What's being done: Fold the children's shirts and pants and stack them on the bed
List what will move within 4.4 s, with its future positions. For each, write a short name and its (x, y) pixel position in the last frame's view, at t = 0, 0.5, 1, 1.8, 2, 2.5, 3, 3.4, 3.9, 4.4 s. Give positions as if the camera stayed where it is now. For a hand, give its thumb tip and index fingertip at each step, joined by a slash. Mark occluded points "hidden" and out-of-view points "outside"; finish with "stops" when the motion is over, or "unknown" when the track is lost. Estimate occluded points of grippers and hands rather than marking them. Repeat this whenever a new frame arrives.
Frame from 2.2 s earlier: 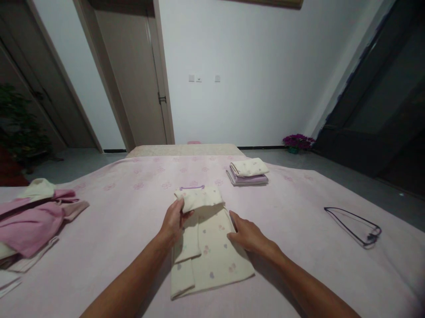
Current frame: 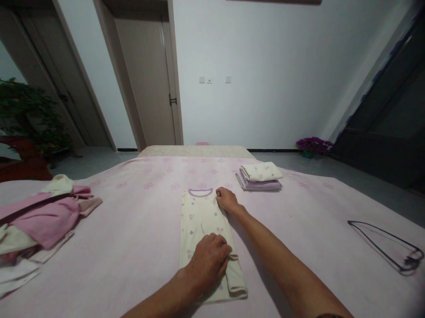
left hand: (226, 257)/(231, 257) (226, 262)/(230, 264) (216, 240)/(222, 238) (192, 205)/(191, 197) (199, 213)/(196, 202) (203, 240)/(203, 220) (209, 262)/(214, 258) (214, 261)/(214, 259) (211, 253)/(210, 256) (214, 258)/(210, 258)
right hand: (220, 198)/(216, 193) (218, 196)/(216, 191) (224, 194)/(221, 190) (219, 198)/(215, 192) (209, 204)/(209, 194) (206, 219)/(206, 205) (219, 235)/(210, 224) (225, 242)/(221, 244) (225, 257)/(220, 256) (223, 254)/(220, 255)

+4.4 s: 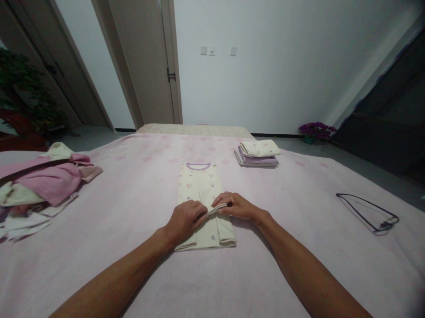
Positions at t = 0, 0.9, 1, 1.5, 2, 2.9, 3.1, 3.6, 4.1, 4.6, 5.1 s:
left hand: (209, 215)/(205, 216) (184, 224)/(187, 214) (182, 225)/(190, 216) (190, 218)/(197, 219) (188, 218)/(199, 217) (204, 226)/(209, 205) (204, 236)/(209, 210) (196, 209)/(202, 202) (195, 177)/(191, 165) (192, 182)/(190, 171) (177, 218)/(185, 216)
right hand: (217, 212)/(214, 213) (211, 213)/(210, 216) (211, 214)/(210, 216) (211, 214)/(211, 214) (210, 216)/(209, 216) (210, 205)/(208, 191) (209, 211)/(208, 194) (212, 206)/(207, 204) (205, 179)/(208, 167) (207, 179)/(210, 170) (225, 209)/(218, 208)

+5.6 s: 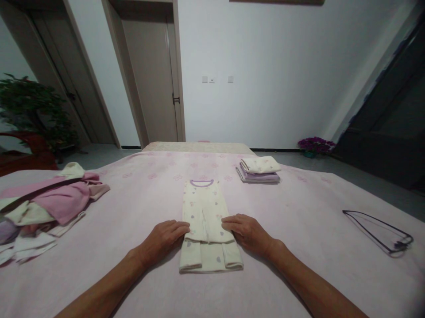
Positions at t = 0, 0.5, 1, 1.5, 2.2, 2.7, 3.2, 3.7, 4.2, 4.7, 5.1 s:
cream patterned shirt with purple collar: (207, 221) (207, 220) (206, 211) (205, 203) (205, 203) (205, 203) (204, 211) (203, 213) (203, 204) stops
left hand: (184, 235)/(190, 233) (185, 238)/(193, 232) (187, 223)/(191, 225) (186, 208)/(187, 204) (200, 223)/(201, 204) (184, 226)/(197, 207) (178, 229)/(191, 219) (184, 228)/(190, 219) (183, 205)/(184, 206) (186, 195)/(182, 191) (187, 198)/(182, 200)
right hand: (231, 230)/(223, 229) (229, 236)/(219, 226) (230, 220)/(222, 216) (226, 205)/(221, 201) (216, 213)/(213, 198) (228, 223)/(216, 207) (230, 228)/(218, 220) (225, 225)/(217, 216) (220, 209)/(218, 207) (220, 200)/(220, 194) (220, 203)/(223, 201)

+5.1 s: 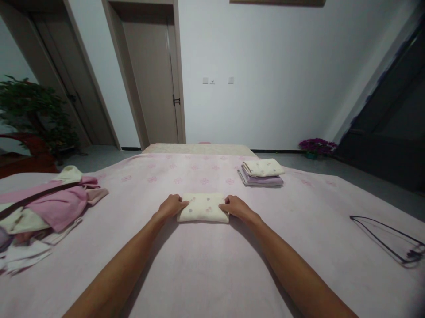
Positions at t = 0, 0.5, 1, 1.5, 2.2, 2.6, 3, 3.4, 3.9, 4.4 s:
cream patterned shirt with purple collar: (204, 208) (206, 206) (209, 215) (203, 212) (248, 165) (264, 162) stops
left hand: (188, 203)/(182, 205) (184, 207)/(188, 201) (193, 217)/(200, 213) (194, 225)/(200, 223) (182, 211)/(183, 201) (187, 214)/(189, 208) (188, 215)/(192, 210) (188, 216)/(191, 211) (190, 216)/(193, 215) (189, 216)/(194, 217)
right hand: (222, 208)/(225, 206) (232, 208)/(229, 204) (225, 207)/(217, 196) (204, 235)/(203, 210) (253, 159)/(252, 158) (270, 161)/(271, 160) (268, 162)/(271, 159) (267, 167)/(270, 165) (268, 166)/(263, 169) (250, 159)/(252, 159)

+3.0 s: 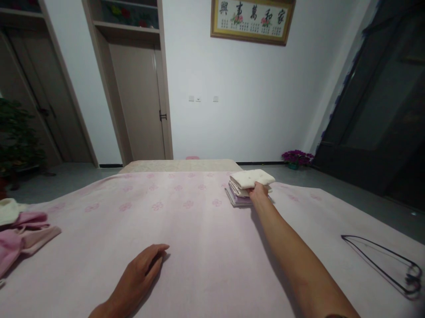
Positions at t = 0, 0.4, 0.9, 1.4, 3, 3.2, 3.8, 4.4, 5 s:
pink shirt with cream sleeves: (11, 242) (11, 242) (11, 242) (11, 242) hidden outside (152, 267) (152, 266) (151, 277)
left hand: (162, 258)/(168, 249) (162, 259)/(168, 250) (164, 259)/(169, 255) (163, 259)/(169, 259) unknown
right hand: (254, 180)/(256, 176) (253, 185)/(256, 183) (254, 184)/(249, 188) (235, 177)/(238, 176) (217, 241)/(215, 229) (217, 241)/(216, 229) (221, 240)/(215, 234) (210, 254)/(203, 247) (210, 249)/(200, 241)

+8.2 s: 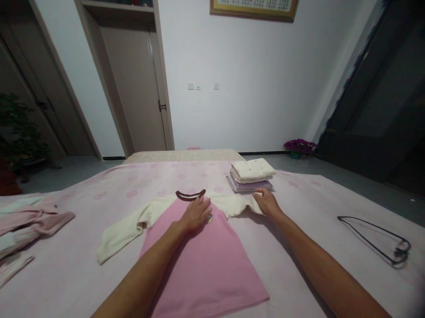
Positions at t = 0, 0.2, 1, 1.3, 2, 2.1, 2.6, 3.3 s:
pink shirt with cream sleeves: (203, 249) (203, 248) (199, 250) (193, 249) (195, 249) (195, 248) (194, 249) (195, 242)
left hand: (210, 213)/(213, 205) (213, 218)/(213, 205) (208, 224)/(211, 213) (140, 210)/(142, 209) (100, 212)/(99, 204) (99, 216)/(101, 208) (174, 206)/(175, 198) (169, 195)/(169, 196)
right hand: (256, 194)/(255, 192) (265, 199)/(263, 194) (226, 209)/(227, 199) (228, 210)/(228, 199) (228, 209)/(229, 199) (228, 209)/(229, 199) (228, 209)/(229, 199) (217, 189)/(216, 189)

